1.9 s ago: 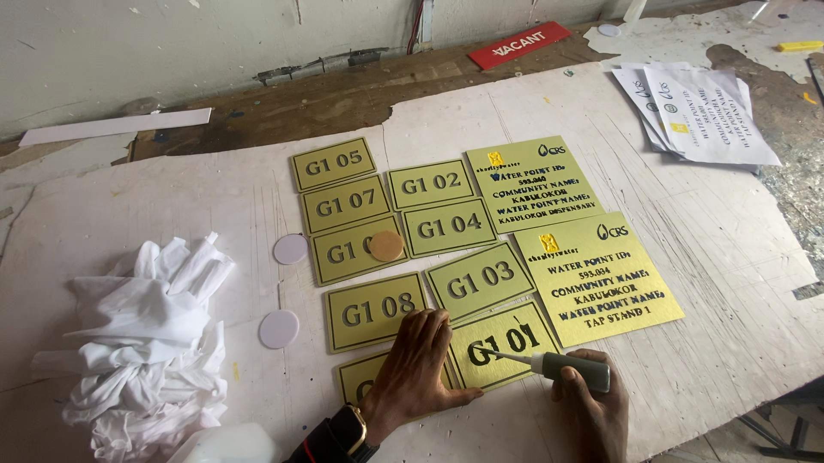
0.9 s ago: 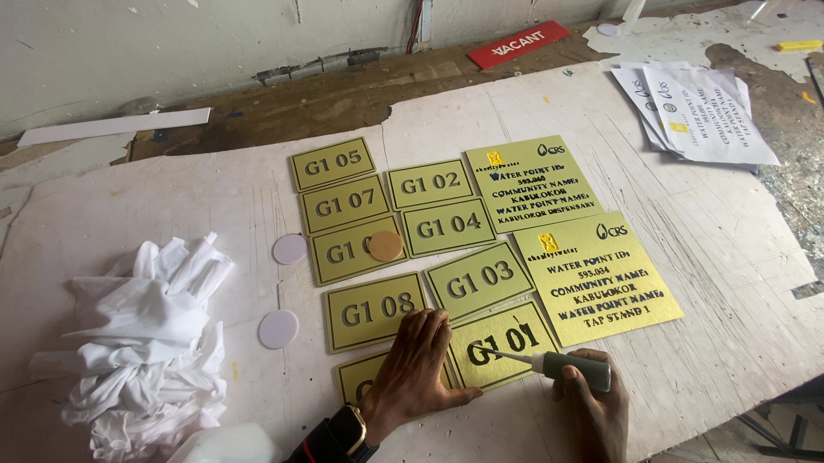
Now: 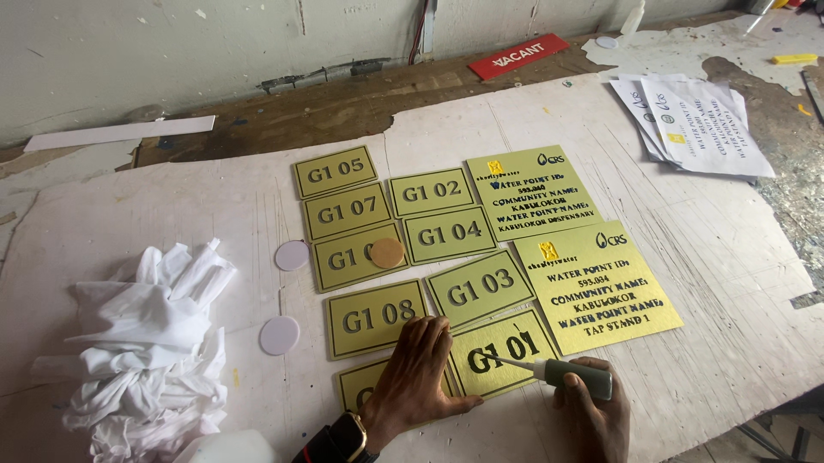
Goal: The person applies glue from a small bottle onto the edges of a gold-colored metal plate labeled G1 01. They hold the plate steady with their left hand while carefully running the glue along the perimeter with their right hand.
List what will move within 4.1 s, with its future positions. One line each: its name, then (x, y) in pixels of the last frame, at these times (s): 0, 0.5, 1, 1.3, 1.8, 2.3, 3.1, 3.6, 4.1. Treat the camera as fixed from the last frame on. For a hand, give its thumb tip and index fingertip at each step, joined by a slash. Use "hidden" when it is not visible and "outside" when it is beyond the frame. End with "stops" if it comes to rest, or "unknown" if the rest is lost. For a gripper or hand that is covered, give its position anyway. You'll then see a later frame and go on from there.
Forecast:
right hand: (569, 372)/(570, 370) (571, 371)/(572, 371) (572, 371)/(572, 370) (573, 371)/(573, 370) (575, 370)/(573, 371) (577, 371)/(576, 372) (579, 371)/(577, 372) (583, 371)/(581, 372) (603, 378)/(596, 371)

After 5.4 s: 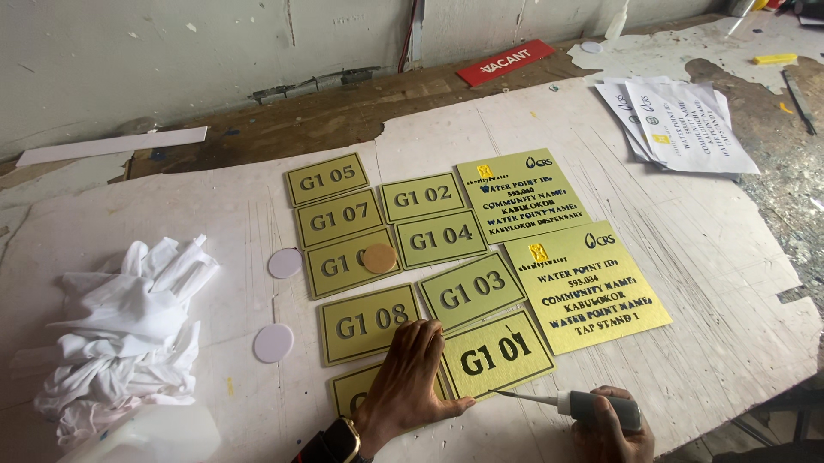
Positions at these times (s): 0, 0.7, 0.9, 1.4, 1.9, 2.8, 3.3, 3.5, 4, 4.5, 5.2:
right hand: (599, 397)/(593, 400) (591, 398)/(589, 402) (591, 398)/(590, 402) (590, 388)/(587, 395) (593, 388)/(591, 394) (599, 382)/(594, 392) (602, 382)/(596, 391) (602, 382)/(597, 391) (601, 373)/(598, 385) (608, 366)/(598, 380) (610, 367)/(599, 381)

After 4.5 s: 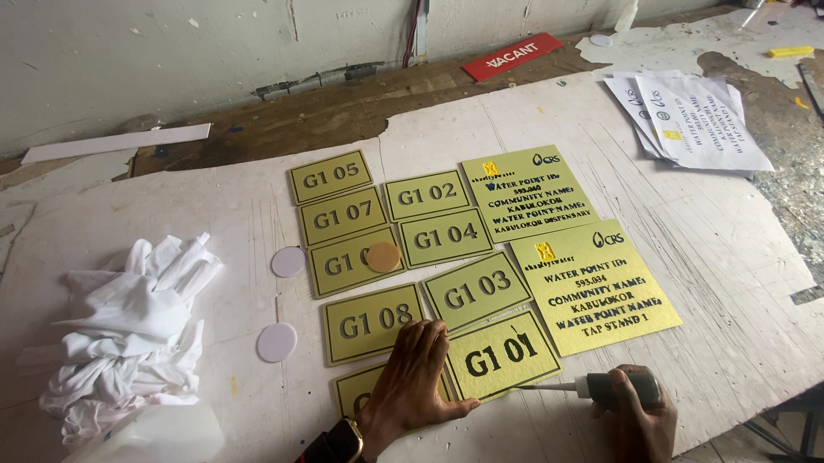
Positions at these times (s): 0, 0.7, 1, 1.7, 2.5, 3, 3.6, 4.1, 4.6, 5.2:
right hand: (615, 368)/(605, 381) (617, 368)/(605, 382) (619, 370)/(606, 382) (621, 370)/(609, 382) (624, 369)/(613, 383) (624, 361)/(613, 375) (626, 361)/(613, 373) (630, 361)/(616, 374) stops

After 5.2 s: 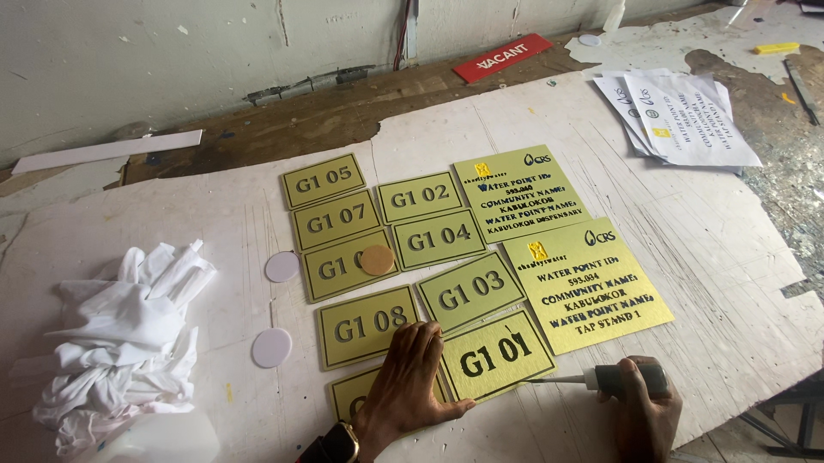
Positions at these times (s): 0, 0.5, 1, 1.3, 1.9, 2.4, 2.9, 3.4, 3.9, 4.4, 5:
right hand: (624, 358)/(614, 370) (628, 357)/(619, 370) (632, 360)/(622, 370) (632, 360)/(624, 369) (627, 351)/(618, 366) (624, 340)/(614, 358) (626, 338)/(616, 347) (630, 338)/(619, 352) (631, 340)/(620, 354) (634, 340)/(626, 352) (638, 339)/(631, 353)

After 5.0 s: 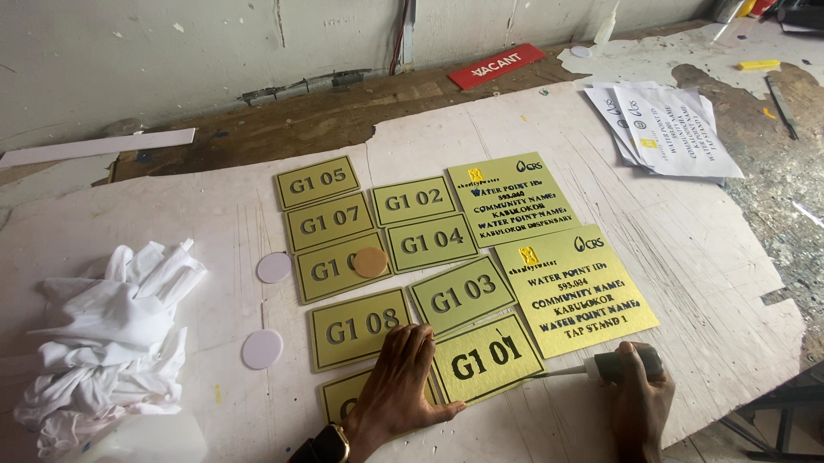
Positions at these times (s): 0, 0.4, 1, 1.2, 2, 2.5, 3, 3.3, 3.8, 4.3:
right hand: (624, 343)/(616, 356) (627, 343)/(619, 355) (630, 344)/(621, 357) (634, 345)/(626, 357) (637, 344)/(630, 358) (641, 344)/(631, 358) (644, 345)/(633, 360) (645, 344)/(637, 361) (651, 346)/(640, 364) (654, 347)/(645, 360)

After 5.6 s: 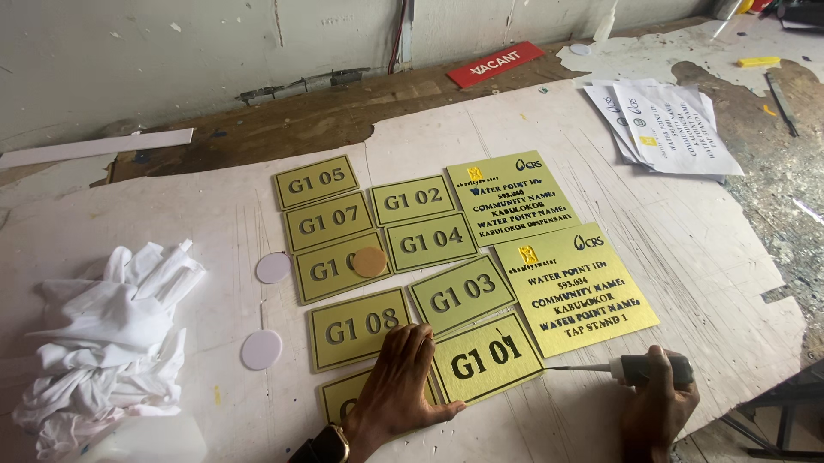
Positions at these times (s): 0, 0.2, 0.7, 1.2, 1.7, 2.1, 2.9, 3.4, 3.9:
right hand: (657, 345)/(646, 365) (658, 346)/(648, 366) (657, 346)/(646, 363) (655, 346)/(644, 355) (641, 331)/(636, 335) (596, 286)/(596, 298) (521, 259)/(524, 266) (529, 255)/(538, 269) (529, 251)/(536, 267)

